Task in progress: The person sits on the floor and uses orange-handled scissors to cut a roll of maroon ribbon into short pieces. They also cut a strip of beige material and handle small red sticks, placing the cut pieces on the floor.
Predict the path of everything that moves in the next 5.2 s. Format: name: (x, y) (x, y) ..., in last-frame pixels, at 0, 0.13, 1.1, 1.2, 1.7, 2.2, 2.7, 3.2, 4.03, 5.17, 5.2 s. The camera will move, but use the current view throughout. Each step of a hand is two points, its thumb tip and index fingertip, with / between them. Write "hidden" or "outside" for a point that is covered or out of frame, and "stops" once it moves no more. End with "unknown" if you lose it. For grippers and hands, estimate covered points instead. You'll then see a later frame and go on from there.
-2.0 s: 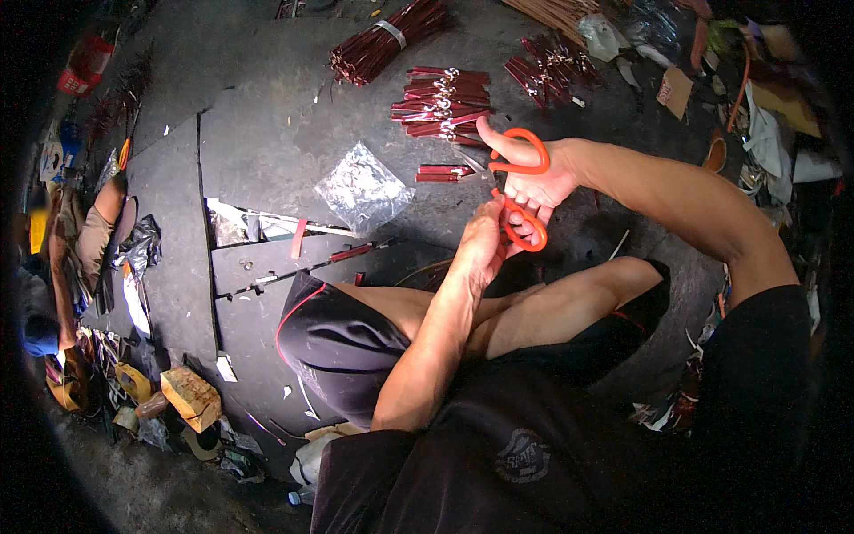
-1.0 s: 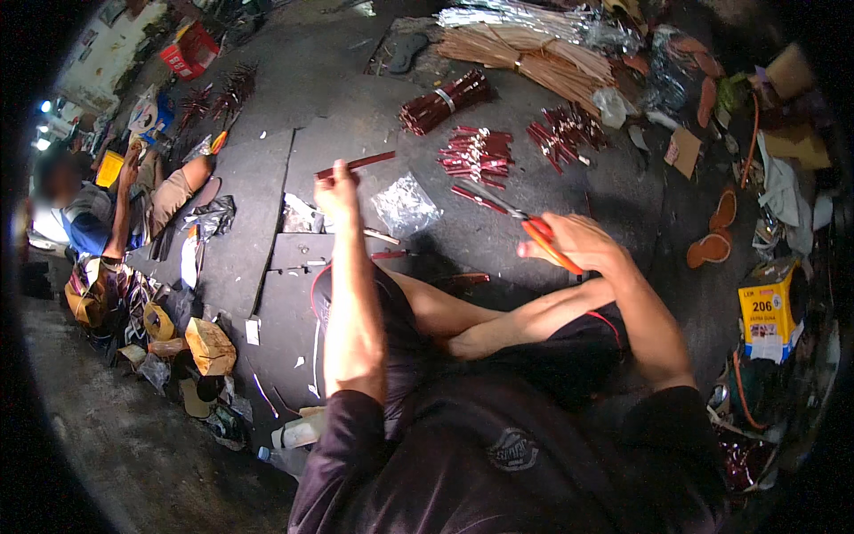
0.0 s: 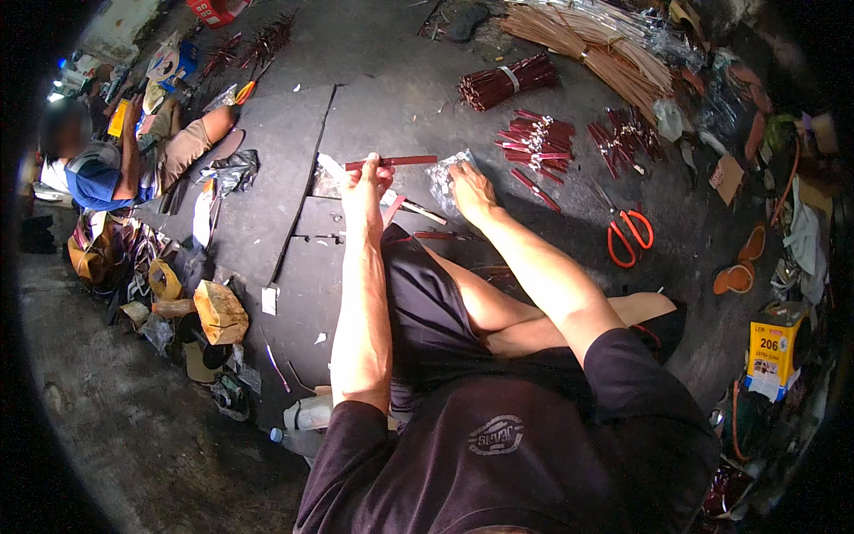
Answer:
maroon ribbon strip: (391, 162) (393, 162) (528, 239) (530, 253) (522, 270) (520, 275) (552, 215) (552, 178) (556, 185) (557, 214) (559, 211)
small metal buckle: hidden hidden (540, 220) (540, 230) (544, 251) (539, 259) hidden hidden (585, 204) hidden hidden
left hand: (375, 156)/(379, 164) (375, 156)/(380, 163) (524, 218)/(532, 221) (529, 227)/(538, 229) (516, 242)/(533, 245) (514, 246)/(526, 248) (561, 208)/(553, 211) (536, 175)/(544, 177) (548, 187)/(555, 186) (567, 222)/(563, 201) (569, 223)/(564, 201)
right hand: (458, 181)/(456, 171) (459, 181)/(457, 178) (550, 234)/(552, 201) (547, 253)/(545, 217) (552, 272)/(552, 240) (556, 263)/(552, 244) (585, 222)/(587, 203) (622, 204)/(623, 179) (600, 218)/(596, 205) (580, 229)/(580, 207) (581, 229)/(581, 208)

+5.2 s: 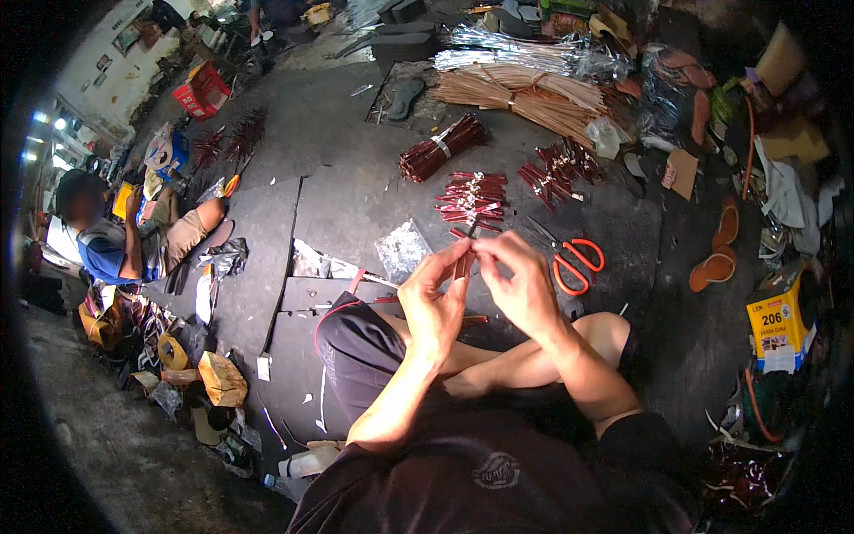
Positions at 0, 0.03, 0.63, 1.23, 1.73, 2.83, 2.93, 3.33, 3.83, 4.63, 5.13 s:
maroon ribbon strip: (466, 255) (466, 252) (469, 233) (466, 235) (465, 257) (472, 243) (462, 236) (463, 236) (468, 253) (471, 243) (471, 258)
small metal buckle: hidden hidden (470, 245) (465, 248) (466, 260) (467, 260) (470, 265) (464, 259) (465, 276) (472, 263) (471, 266)
left hand: (468, 260)/(462, 242) (469, 260)/(462, 242) (464, 256)/(455, 235) (459, 257)/(452, 236) (462, 272)/(457, 253) (451, 260)/(452, 236) (443, 250)/(445, 229) (450, 255)/(446, 237) (448, 262)/(453, 244) (466, 270)/(460, 246) (467, 278)/(460, 255)
right hand: (485, 263)/(477, 244) (486, 263)/(478, 244) (480, 258)/(484, 244) (478, 257)/(475, 246) (483, 272)/(483, 243) (481, 274)/(484, 261) stops

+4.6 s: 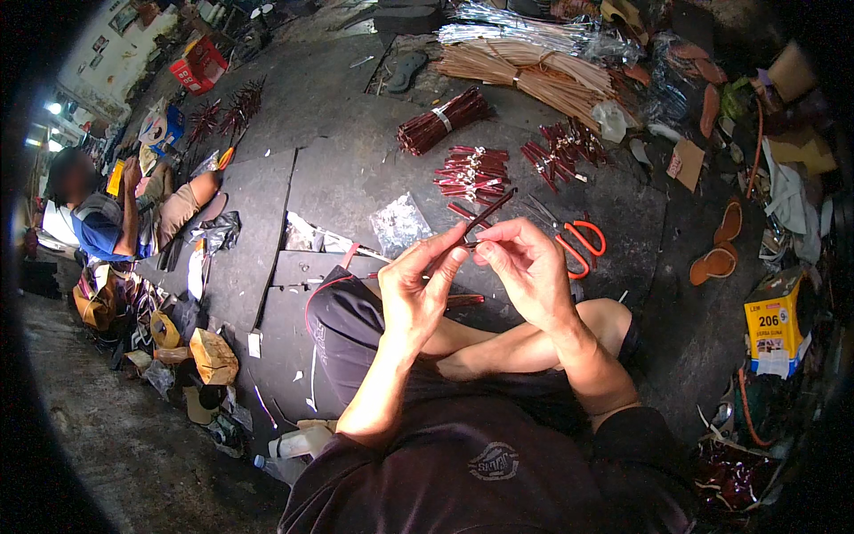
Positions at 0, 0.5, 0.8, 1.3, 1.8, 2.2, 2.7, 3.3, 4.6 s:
maroon ribbon strip: (471, 224) (470, 241) (471, 226) (469, 229) (461, 252) (465, 260) (465, 250) (465, 250) (448, 247)
small metal buckle: (471, 246) (470, 249) (469, 241) (468, 242) (461, 257) (465, 262) (464, 252) (465, 253) (448, 249)
left hand: (464, 254)/(459, 227) (465, 262)/(459, 237) (469, 251)/(453, 226) (467, 253)/(454, 228) (457, 270)/(454, 246) (456, 269)/(455, 255) (445, 251)/(442, 235) (455, 252)/(449, 238) (448, 248)/(441, 228)
right hand: (483, 255)/(484, 242) (484, 255)/(483, 244) (483, 250)/(489, 237) (482, 252)/(482, 237) (477, 254)/(484, 226) (475, 270)/(481, 258) (483, 258)/(488, 238) (479, 260)/(482, 253) (462, 258)/(472, 251)

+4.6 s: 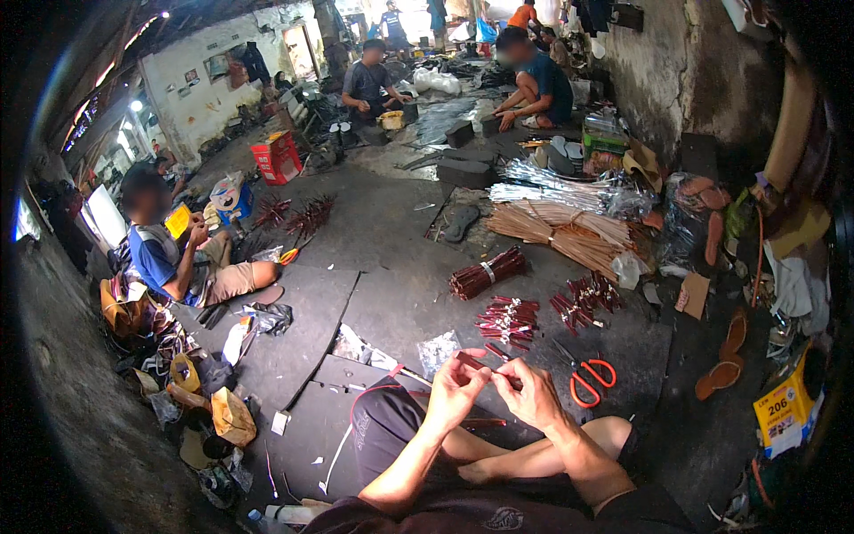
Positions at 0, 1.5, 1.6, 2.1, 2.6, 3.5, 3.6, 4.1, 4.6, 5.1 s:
maroon ribbon strip: (487, 370) (479, 367) (479, 368) (486, 373) (473, 361) (460, 353) (464, 361) (485, 369) stops
small metal buckle: (487, 371) (480, 367) (481, 369) (488, 373) (475, 362) (460, 353) (465, 360) (486, 370) (486, 376) hidden
left hand: (487, 370)/(483, 355) (472, 366)/(473, 359) (475, 368)/(473, 360) (485, 373)/(479, 363) (456, 357)/(457, 349) (451, 355)/(458, 350) (458, 361)/(463, 355) (477, 369)/(480, 365) (482, 373)/(487, 371) (473, 366)/(482, 373)
right hand: (496, 379)/(505, 375) (492, 375)/(491, 363) (492, 377)/(491, 366) (496, 376)/(498, 374) (514, 362)/(508, 360) (500, 374)/(499, 360) (495, 377)/(495, 361) (498, 377)/(498, 364) (494, 380)/(496, 375) (495, 380)/(492, 373)

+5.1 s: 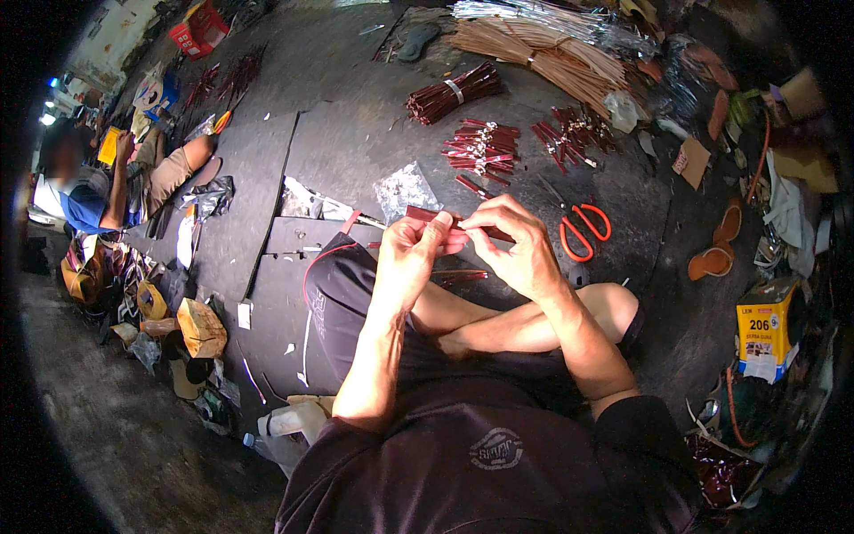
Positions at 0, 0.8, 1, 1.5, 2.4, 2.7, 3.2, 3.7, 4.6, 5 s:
maroon ribbon strip: (458, 223) (467, 225) (458, 224) (451, 222) (442, 215) (440, 216) (452, 147) (469, 203) (468, 204) (465, 214)
small metal buckle: hidden hidden hidden hidden (444, 215) (442, 215) (450, 147) (469, 203) (468, 204) (464, 214)
left hand: (446, 213)/(457, 222) (470, 226)/(462, 221) (461, 225)/(457, 221) (451, 222)/(452, 217) (442, 214)/(445, 208) (422, 212)/(427, 201) (401, 198)/(403, 194) (434, 229)/(429, 218) (463, 243)/(457, 230) (370, 233)/(366, 219)
right hand: (477, 232)/(472, 224) (474, 233)/(481, 225) (468, 231)/(469, 226) (475, 224)/(465, 225) (474, 218)/(468, 220) (480, 218)/(474, 214) (500, 156)/(495, 156) (493, 210)/(500, 210) (491, 209)/(489, 205) (508, 163)/(503, 157)

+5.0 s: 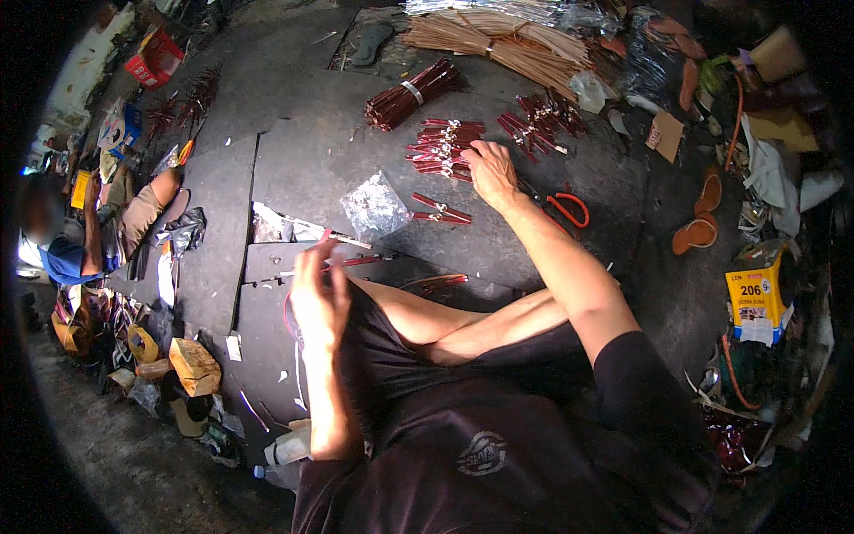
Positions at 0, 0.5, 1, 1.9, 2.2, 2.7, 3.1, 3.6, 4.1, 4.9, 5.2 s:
maroon ribbon strip with buckle: hidden hidden (437, 171) (438, 179) (426, 199) (432, 202) stops
maroon ribbon strip with buckle: hidden hidden hidden hidden hidden hidden (433, 160) (434, 159) (428, 191) stops
left hand: (339, 257)/(333, 244) (318, 261)/(315, 256) stops
right hand: (474, 160)/(468, 154) (470, 163)/(466, 156) (460, 164)/(461, 158) (462, 185)/(462, 182) (454, 199)/(455, 196) (456, 193)/(457, 190) (459, 162)/(460, 156) (462, 158)/(461, 152) (449, 192)/(448, 188) (461, 165)/(463, 161) (465, 193)/(466, 189)

